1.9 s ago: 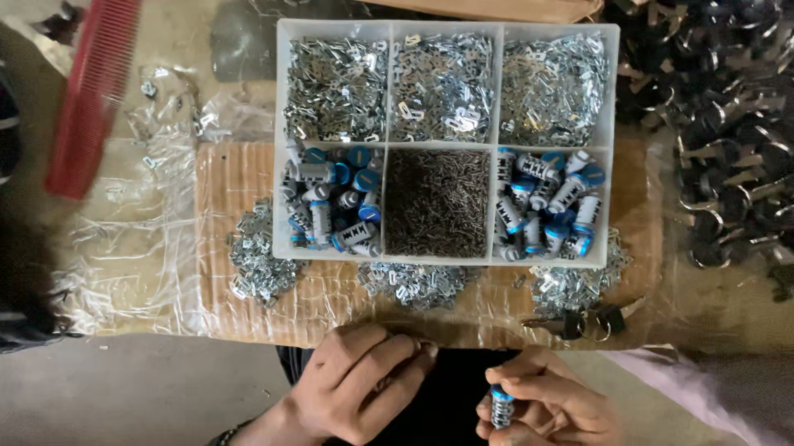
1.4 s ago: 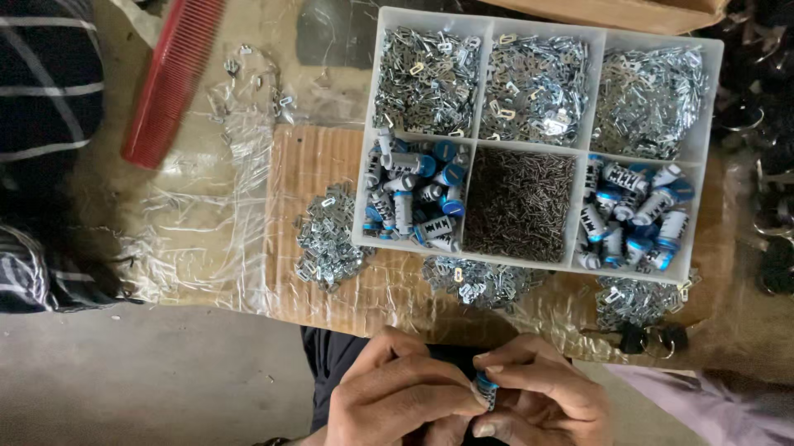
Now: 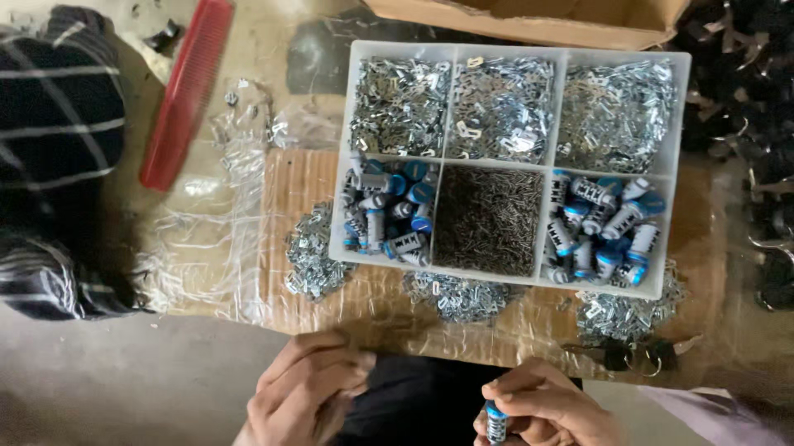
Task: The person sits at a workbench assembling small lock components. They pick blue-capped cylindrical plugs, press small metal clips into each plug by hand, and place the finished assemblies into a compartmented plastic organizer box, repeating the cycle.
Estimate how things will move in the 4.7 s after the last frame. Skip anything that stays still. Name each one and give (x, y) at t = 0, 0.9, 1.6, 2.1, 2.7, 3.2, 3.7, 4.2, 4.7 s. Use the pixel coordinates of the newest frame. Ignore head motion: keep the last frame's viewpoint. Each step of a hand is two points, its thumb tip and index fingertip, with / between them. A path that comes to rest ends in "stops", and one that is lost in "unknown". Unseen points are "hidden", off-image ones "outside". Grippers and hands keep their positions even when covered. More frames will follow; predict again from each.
blue-capped grey lock plug: (496, 422) outside (630, 444) (583, 423) outside (678, 420) (479, 406) (533, 226) outside
black-headed keys on a ring: (635, 356) (635, 356) (635, 356) (635, 356) (635, 356) (644, 353) (440, 373) (468, 398) outside
left hand: (382, 373)/(375, 354) outside (537, 370)/(531, 322) (530, 444)/(529, 429) (534, 442)/(531, 438) (582, 377)/(611, 347) (455, 372)/(430, 360) (459, 388)/(460, 384) (443, 226)/(440, 228)
right hand: (510, 427)/(505, 399) outside/(525, 413) outside/(585, 406) (523, 443)/(541, 397) outside/(557, 425) (691, 391)/(649, 383) (481, 390)/(484, 385) (507, 397)/(493, 376) (650, 260)/(600, 212)

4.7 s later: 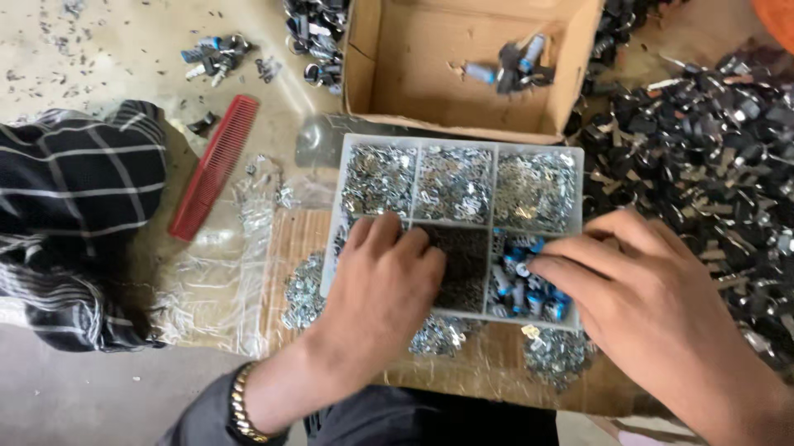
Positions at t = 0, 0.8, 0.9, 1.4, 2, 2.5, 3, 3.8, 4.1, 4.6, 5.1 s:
blue-capped grey lock plug: (526, 265) (486, 251) (456, 244) (480, 253) (511, 264) (502, 273) (490, 274) (500, 269) (500, 269) (495, 274) (502, 270)
left hand: (416, 273)/(414, 275) (451, 280)/(447, 263) (449, 276)/(440, 259) (418, 271)/(413, 255) (472, 276)/(469, 265) (478, 281)/(470, 269) (475, 285)/(454, 277) (463, 279)/(463, 260) (469, 279)/(468, 260) (479, 289)/(473, 267) (468, 267)/(464, 247)
right hand: (585, 304)/(542, 264) (519, 277)/(513, 238) (502, 282)/(500, 253) (474, 281)/(443, 245) (526, 268)/(520, 233) (505, 292)/(510, 256) (505, 295)/(504, 260) (502, 285)/(511, 243) (503, 285)/(512, 244) (505, 292)/(512, 259) (502, 286)/(516, 247)

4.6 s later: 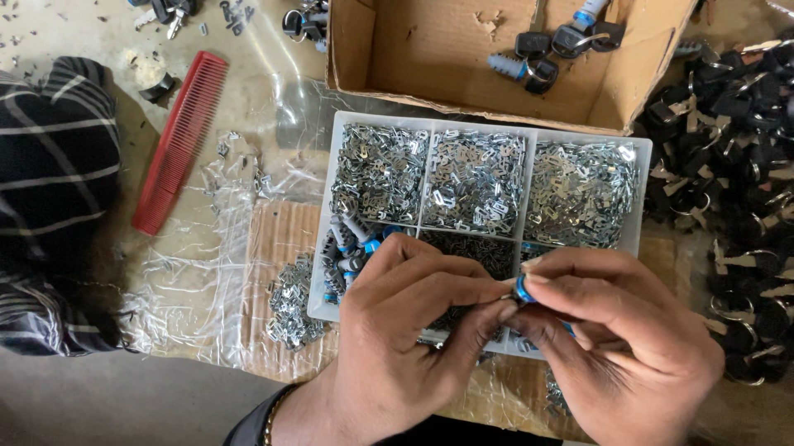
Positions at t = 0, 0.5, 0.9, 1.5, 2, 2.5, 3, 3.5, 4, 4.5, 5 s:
blue-capped grey lock plug: (521, 291) (528, 280) (525, 284) (523, 289) (515, 289) (525, 284) (530, 277) (527, 286) (511, 297) (528, 283) (518, 294)
left hand: (501, 311)/(496, 288) (488, 280)/(484, 256) (494, 302)/(499, 280) (491, 305)/(497, 280) (493, 295)/(484, 275) (494, 304)/(492, 285) (482, 293)/(477, 272) (494, 307)/(500, 282) (485, 329)/(486, 308) (493, 296)/(494, 279) (500, 303)/(491, 287)
right hand: (529, 307)/(543, 271) (526, 298)/(548, 255) (528, 303)/(547, 261) (530, 308)/(543, 267) (519, 294)/(525, 267) (533, 304)/(543, 259) (530, 297)/(550, 249) (533, 310)/(549, 267) (521, 314)/(525, 283) (527, 298)/(543, 256) (517, 305)/(530, 275)

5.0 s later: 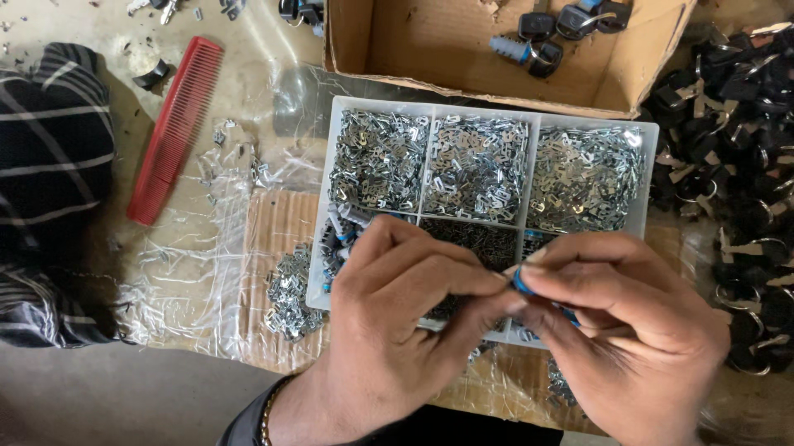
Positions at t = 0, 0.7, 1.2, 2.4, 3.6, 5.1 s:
blue-capped grey lock plug: (521, 282) (530, 278) (532, 268) (615, 309) outside outside
black-headed keys on a ring: hidden hidden hidden hidden (678, 421) (603, 396)
left hand: (502, 292)/(494, 275) (505, 289)/(501, 273) (481, 273)/(472, 264) (436, 317)/(462, 294) outside/(644, 445) (416, 415)/(425, 401)
right hand: (519, 294)/(533, 264) (527, 292)/(547, 255) (528, 287)/(557, 245) (594, 335)/(647, 285) outside outside/(504, 424)

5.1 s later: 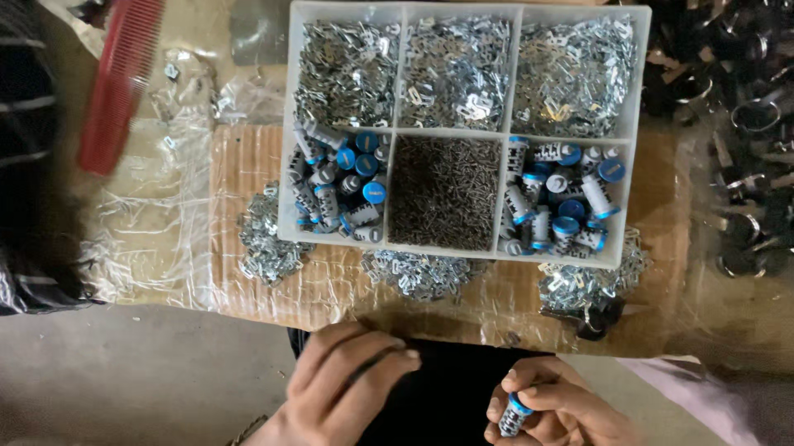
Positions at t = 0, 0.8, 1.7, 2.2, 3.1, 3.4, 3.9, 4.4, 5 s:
blue-capped grey lock plug: (515, 414) (508, 434) (506, 406) (521, 414) (486, 399) (511, 408) (489, 395) (483, 393) (491, 395)
left hand: (407, 358)/(414, 341) (483, 413)/(486, 390) (478, 403)/(477, 392) (418, 372)/(441, 328) (402, 375)/(410, 345) (395, 344)/(409, 311) (396, 372)/(392, 361) (424, 371)/(421, 360) (487, 439)/(498, 408)
right hand: (521, 393)/(499, 370) outside/(522, 427) (502, 437)/(524, 387) (539, 386)/(518, 379) (484, 433)/(498, 384) (519, 387)/(498, 375) (490, 423)/(506, 364) (482, 420)/(493, 375) (486, 427)/(495, 382)

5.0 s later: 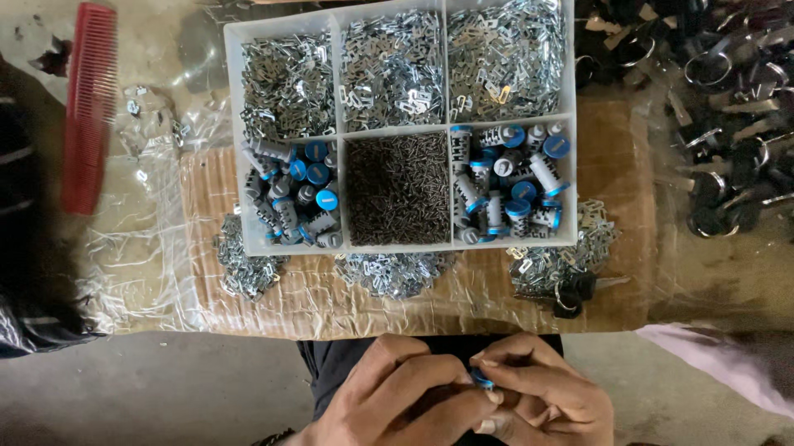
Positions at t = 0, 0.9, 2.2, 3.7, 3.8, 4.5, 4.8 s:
blue-capped grey lock plug: (483, 380) (502, 390) (514, 397) (544, 392) (541, 396) (450, 420) (509, 402)
left hand: (475, 424)/(481, 393) (437, 385)/(432, 375) (489, 394)/(481, 343) (480, 344)/(488, 303) (459, 363)/(474, 325) (437, 418)/(444, 385) (408, 352)/(419, 315)
right hand: (487, 412)/(491, 367) (501, 418)/(513, 368) (522, 416)/(530, 373) (544, 411)/(555, 364) (539, 416)/(548, 368) (483, 429)/(474, 396) (504, 410)/(505, 372)

